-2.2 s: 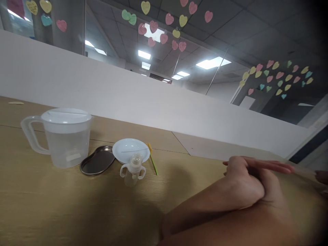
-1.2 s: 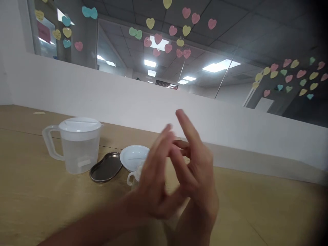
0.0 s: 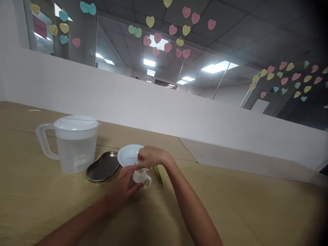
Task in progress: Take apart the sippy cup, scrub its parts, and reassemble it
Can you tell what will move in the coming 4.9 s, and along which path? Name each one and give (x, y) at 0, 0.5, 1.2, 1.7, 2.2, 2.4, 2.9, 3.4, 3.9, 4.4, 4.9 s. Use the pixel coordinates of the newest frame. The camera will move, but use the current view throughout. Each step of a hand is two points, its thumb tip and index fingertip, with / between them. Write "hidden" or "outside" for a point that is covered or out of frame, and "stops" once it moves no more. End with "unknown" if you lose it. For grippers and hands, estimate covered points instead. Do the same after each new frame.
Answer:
white screw collar with spout: (140, 174) (140, 174) (140, 174) (139, 175) (139, 173) (139, 174) (140, 172) (141, 174) (144, 169) (148, 160) (163, 153)
clear straw with white disc and weight: hidden hidden hidden hidden hidden hidden hidden hidden hidden (142, 169) (151, 159)
left hand: (141, 182)/(140, 167) (141, 182)/(140, 167) (141, 183)/(140, 168) (140, 184)/(139, 169) (138, 183)/(136, 166) (137, 182)/(135, 164) (139, 182)/(135, 162) (141, 183)/(136, 161) (140, 181)/(137, 162) stops
right hand: (136, 170)/(143, 168) (139, 162)/(137, 159) (145, 164)/(143, 159) (146, 165)/(141, 163) (146, 169)/(142, 169) (134, 178)/(141, 169) (135, 179)/(140, 168) (156, 160)/(154, 155) (150, 167)/(149, 156) (152, 162)/(149, 155) (166, 155)/(164, 153)

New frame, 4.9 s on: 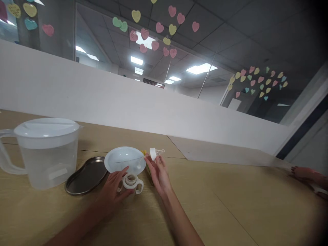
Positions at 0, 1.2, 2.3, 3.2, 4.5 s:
white screw collar with spout: (154, 154) (138, 166) (141, 163) (133, 148) (119, 167)
clear straw with white disc and weight: (142, 161) hidden (133, 165) (127, 160) hidden
left hand: (130, 188)/(128, 168) (131, 188)/(130, 170) (131, 189)/(132, 172) (131, 188)/(131, 171) (118, 174)/(118, 162)
right hand: (157, 156)/(155, 154) (137, 170)/(142, 163) (142, 165)/(143, 164) (136, 146)/(135, 144) (118, 162)/(120, 164)

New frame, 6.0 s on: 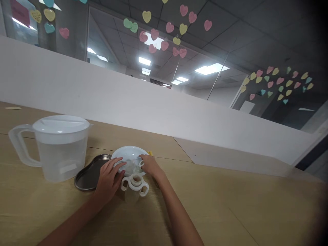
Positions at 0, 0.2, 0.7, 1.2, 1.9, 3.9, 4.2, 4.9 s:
translucent plastic pitcher with lid: (61, 148) (61, 148) (61, 148) (78, 137) (97, 139) (73, 142) (74, 144) (71, 140)
yellow sponge brush with green handle: (151, 154) (151, 154) (151, 154) (151, 154) (151, 154) (151, 154) (151, 154) (152, 166)
left hand: (122, 171)/(126, 164) (122, 171)/(125, 164) (37, 152)/(8, 152) (57, 123)/(54, 126) (89, 121)/(88, 119) (44, 138)/(45, 140) (46, 141)/(45, 144) (44, 138)/(42, 140)
right hand: (145, 165)/(139, 157) (144, 167)/(138, 157) (160, 163)/(157, 161) (162, 173)/(157, 172) (161, 176)/(156, 175) (157, 173)/(154, 179) (156, 173)/(154, 179) (152, 178)/(154, 179)

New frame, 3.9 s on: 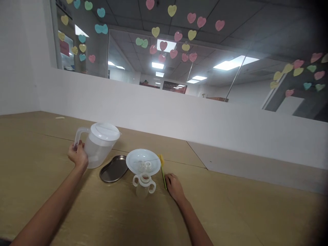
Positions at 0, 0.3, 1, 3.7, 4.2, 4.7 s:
yellow sponge brush with green handle: (162, 169) (162, 169) (161, 169) (166, 168) (164, 159) (163, 160)
right hand: (167, 176)/(164, 181) (165, 176)/(164, 181) (162, 179)/(164, 180) (170, 176)/(169, 178) (169, 173)/(167, 173) (168, 173)/(166, 174)

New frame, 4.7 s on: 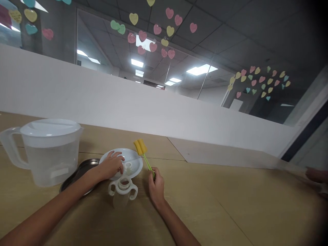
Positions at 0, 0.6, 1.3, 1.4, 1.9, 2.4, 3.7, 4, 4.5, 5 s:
yellow sponge brush with green handle: (145, 157) (146, 157) (146, 156) (144, 158) (138, 162) (145, 158) (137, 164) (137, 162) (135, 163) (146, 156)
clear straw with white disc and weight: hidden (121, 150) (119, 147) (119, 146) (119, 146) (116, 146) (81, 178) (82, 178) (83, 178) (85, 178)
left hand: (117, 168)/(122, 175) (130, 150)/(131, 151) (127, 148)/(127, 145) (126, 147)/(126, 144) (126, 145)/(125, 143) (123, 145)/(121, 144) (101, 159)/(101, 161) (120, 166)/(123, 162) (121, 170)/(123, 163) (118, 144)/(120, 142)

